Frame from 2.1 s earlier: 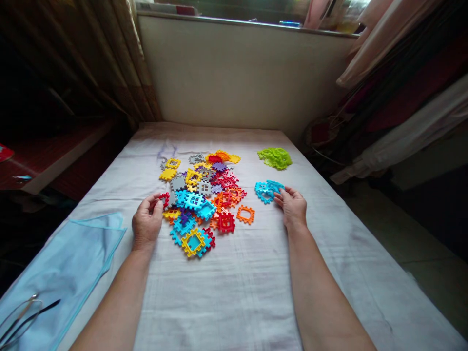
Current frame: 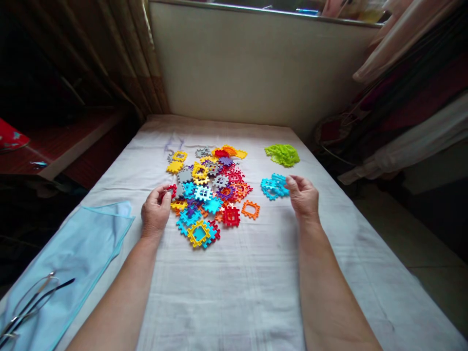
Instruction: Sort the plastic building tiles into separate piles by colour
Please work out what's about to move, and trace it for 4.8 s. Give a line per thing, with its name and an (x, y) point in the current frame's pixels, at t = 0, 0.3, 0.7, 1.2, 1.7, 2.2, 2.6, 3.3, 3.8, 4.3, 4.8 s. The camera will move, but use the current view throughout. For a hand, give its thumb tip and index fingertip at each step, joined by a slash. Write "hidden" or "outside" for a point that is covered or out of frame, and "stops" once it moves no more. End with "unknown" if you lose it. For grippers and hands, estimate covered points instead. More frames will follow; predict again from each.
small blue tile: (285, 183) (291, 188) (294, 190) (289, 192) (289, 192) hidden hidden hidden hidden hidden hidden
solid blue square tile: (213, 206) (213, 206) (213, 206) (213, 206) (210, 204) (266, 185) (280, 188) hidden hidden hidden hidden
left hand: (168, 194)/(168, 187) (169, 193)/(168, 186) (168, 193)/(168, 186) (168, 193)/(168, 187) (170, 194)/(170, 187) (180, 197)/(178, 187) (177, 196)/(180, 188) (171, 198)/(176, 186) (186, 201)/(187, 195) (189, 201)/(186, 189) (189, 202)/(189, 193)
right hand: (285, 177)/(285, 179) (297, 187)/(300, 188) (291, 189)/(293, 187) (227, 201)/(225, 200) (213, 213)/(212, 211) (272, 182)/(270, 183) (292, 185)/(292, 185) (278, 187)/(273, 183) (263, 188)/(258, 186) (235, 198)/(229, 196) (210, 203)/(206, 194)

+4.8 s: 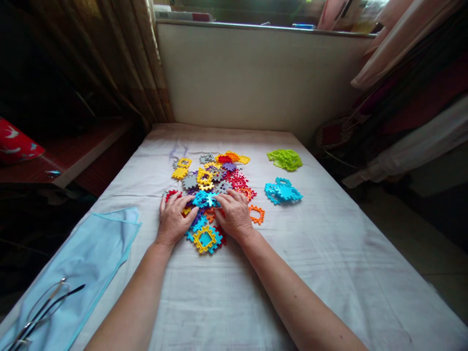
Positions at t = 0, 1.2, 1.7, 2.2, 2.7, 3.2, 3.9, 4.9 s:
blue window tile: (211, 200) (291, 212) (291, 212) (291, 212) (291, 212) hidden hidden hidden
blue window tile: (200, 200) (204, 201) (204, 204) (208, 205) (219, 205) (292, 206) (294, 210) (294, 210)
blue square frame tile: hidden hidden hidden hidden (205, 208) (207, 209) (207, 209) (233, 200)
left hand: (195, 208)/(195, 198) (197, 209)/(197, 203) (198, 211)/(198, 200) (203, 213)/(199, 196) (207, 215)/(205, 198) (203, 213)/(202, 200) (191, 208)/(194, 202) (197, 213)/(195, 201)
right hand: (216, 208)/(211, 199) (298, 209)/(298, 206) (266, 209)/(259, 207) (209, 216)/(212, 200) (219, 214)/(221, 202) (291, 210)/(299, 207) (258, 212)/(253, 208) (234, 211)/(233, 201)

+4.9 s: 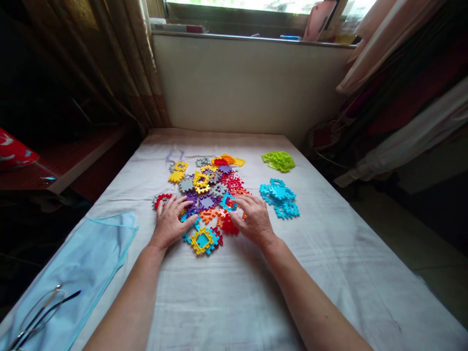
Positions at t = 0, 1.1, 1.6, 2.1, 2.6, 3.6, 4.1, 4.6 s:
yellow square frame tile: (202, 240) (202, 240) (202, 239) (215, 222) (230, 207) (229, 213) stops
solid blue square tile: (205, 241) (205, 241) (205, 241) (218, 225) (245, 209) (282, 209) stops
left hand: (194, 215)/(193, 204) (177, 207)/(181, 199) (172, 206)/(177, 200) (173, 206)/(178, 200) (175, 205)/(178, 200) (159, 203)/(161, 197) (152, 204)/(154, 198) (153, 202)/(156, 198)
right hand: (230, 212)/(230, 203) (242, 222)/(238, 218) (203, 252)/(203, 234) (219, 231)/(220, 210) (242, 215)/(246, 194) (275, 211)/(276, 202) (192, 231)/(189, 225) (179, 224)/(182, 222)

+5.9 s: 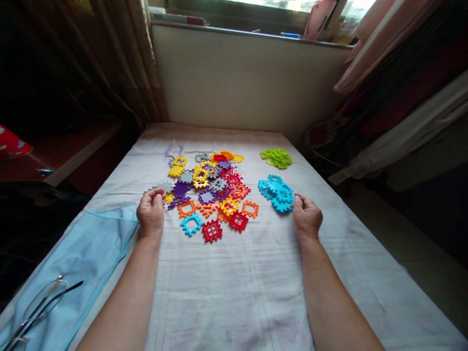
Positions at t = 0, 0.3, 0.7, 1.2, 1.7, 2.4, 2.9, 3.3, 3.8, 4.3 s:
blue arch frame tile: (192, 225) (192, 225) (192, 225) (220, 206) (272, 189) hidden hidden hidden hidden hidden
pile of blue tiles: (276, 192) (276, 192) (276, 192) (276, 192) (276, 192) (297, 182) (298, 179) (295, 179) (297, 180) (298, 181)
right hand: (297, 196)/(293, 195) (248, 205)/(243, 203) (188, 236)/(197, 224) (218, 213)/(220, 199) (267, 197)/(272, 184) (275, 183)/(275, 180) (278, 181)/(278, 175) (278, 178)/(283, 174) (284, 180)/(288, 171) (277, 179)/(280, 170)

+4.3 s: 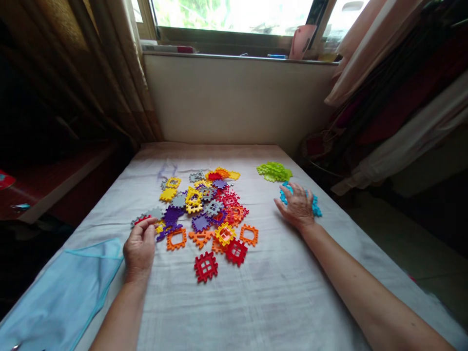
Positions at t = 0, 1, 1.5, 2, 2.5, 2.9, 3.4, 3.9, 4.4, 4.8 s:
yellow square frame tile: (224, 234) (224, 234) (224, 234) (212, 261) (192, 251) stops
red window tile: (236, 253) (236, 253) (236, 253) (236, 253) (236, 253) (231, 265) (229, 270) (264, 234) stops
red window tile: (206, 266) (206, 266) (206, 266) (206, 266) (206, 266) (206, 266) (206, 266) (206, 266) (206, 266) (179, 266)
orange square frame tile: (249, 234) (250, 235) (251, 236) (244, 237) (236, 238) stops
heap of mixed-colour tiles: (203, 208) (201, 214) (205, 221) (200, 222) (199, 221) (199, 217) stops
right hand: (276, 198)/(279, 188) (198, 196)/(203, 188) (249, 222)/(251, 211) (230, 235)/(230, 217) (246, 235)/(239, 232) (230, 274)/(229, 258) (223, 288)/(220, 262) (254, 235)/(259, 224) (236, 245)/(234, 238) (185, 276)/(187, 277)

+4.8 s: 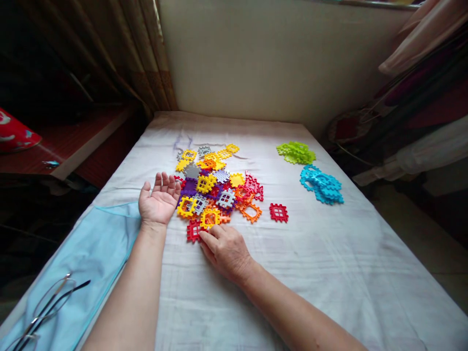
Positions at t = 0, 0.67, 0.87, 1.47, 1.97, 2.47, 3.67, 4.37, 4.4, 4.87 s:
red window tile: (195, 231) (192, 245) (208, 237) (210, 243) (215, 234) (282, 208) (282, 195) stops
red frame tile: hidden hidden hidden hidden hidden hidden (231, 206) (282, 185) (281, 185) (281, 189)
right hand: (201, 240)/(203, 241) (201, 250)/(198, 250) (221, 238)/(215, 239) (209, 258)/(209, 244) (221, 242)/(218, 240) (297, 203)/(289, 206) (229, 214)/(227, 206) (281, 194)/(282, 188) stops

